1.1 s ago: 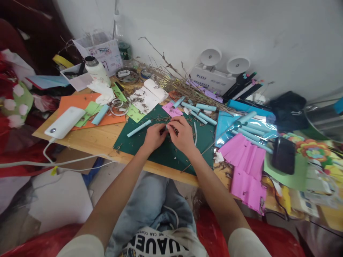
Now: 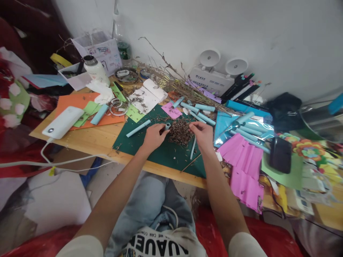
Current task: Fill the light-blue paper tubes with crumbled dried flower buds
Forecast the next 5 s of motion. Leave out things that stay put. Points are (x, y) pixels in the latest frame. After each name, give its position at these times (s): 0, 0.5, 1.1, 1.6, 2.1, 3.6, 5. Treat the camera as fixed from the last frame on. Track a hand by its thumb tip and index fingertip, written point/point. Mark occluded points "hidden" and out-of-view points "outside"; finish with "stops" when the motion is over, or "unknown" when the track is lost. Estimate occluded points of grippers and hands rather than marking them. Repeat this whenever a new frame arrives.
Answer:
translucent white glue stick: (193, 148) (193, 148) (193, 148) (193, 148) (193, 148) (196, 112) (169, 109)
right hand: (189, 124)/(189, 125) (189, 125)/(185, 124) (172, 125)/(167, 118) (170, 127)/(165, 125) (169, 127)/(166, 127) (188, 113)/(186, 114) (169, 117)/(169, 123)

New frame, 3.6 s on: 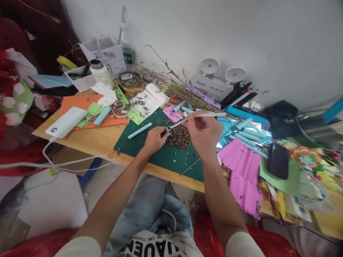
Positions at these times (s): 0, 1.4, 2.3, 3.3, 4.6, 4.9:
translucent white glue stick: (197, 116) (171, 113) (202, 138) (198, 138) stops
right hand: (190, 117)/(188, 119) (170, 120)/(171, 126) (197, 135)/(199, 142) (196, 133)/(194, 133) (190, 124)/(191, 127) (189, 124)/(188, 127)

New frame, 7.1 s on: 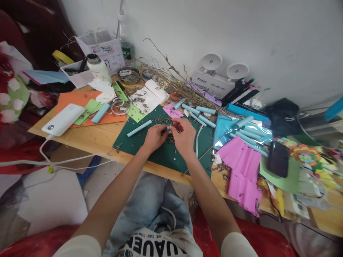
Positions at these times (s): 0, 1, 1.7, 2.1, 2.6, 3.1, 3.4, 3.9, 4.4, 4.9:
right hand: (173, 126)/(171, 120) (172, 127)/(169, 126) (181, 128)/(174, 125) (184, 130)/(182, 129) (184, 129)/(183, 129) (191, 124)/(188, 124) (186, 126)/(184, 125) (189, 126)/(185, 124) (177, 124)/(174, 125) (176, 127)/(171, 124)

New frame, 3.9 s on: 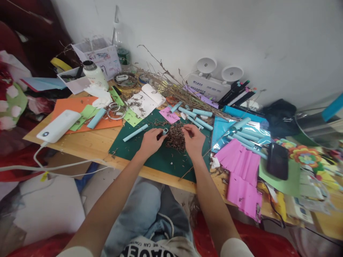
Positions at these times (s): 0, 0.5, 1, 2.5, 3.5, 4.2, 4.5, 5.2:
translucent white glue stick: (191, 142) (191, 142) (191, 142) (180, 116) (174, 115) (183, 116) (179, 115) (175, 117)
right hand: (185, 129)/(182, 127) (172, 129)/(170, 129) (172, 131)/(167, 129) (171, 125)/(170, 128) stops

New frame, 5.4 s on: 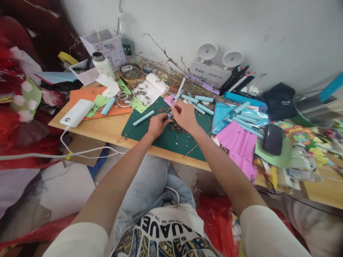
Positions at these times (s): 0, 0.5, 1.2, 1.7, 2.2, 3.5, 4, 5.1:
light-blue paper tube: (169, 116) (170, 115) (174, 106) stops
translucent white glue stick: (179, 92) (182, 93) (188, 81) (187, 82) (185, 83) (195, 123) (194, 134) (194, 134)
left hand: (171, 121)/(167, 122) (171, 117)/(167, 120) (174, 111)/(171, 113) stops
right hand: (174, 107)/(173, 110) (174, 105)/(173, 109) (178, 96)/(177, 99) (178, 96)/(177, 100) (177, 97)/(176, 100) (194, 123)/(196, 127) (188, 116)/(185, 114) (187, 114)/(185, 115)

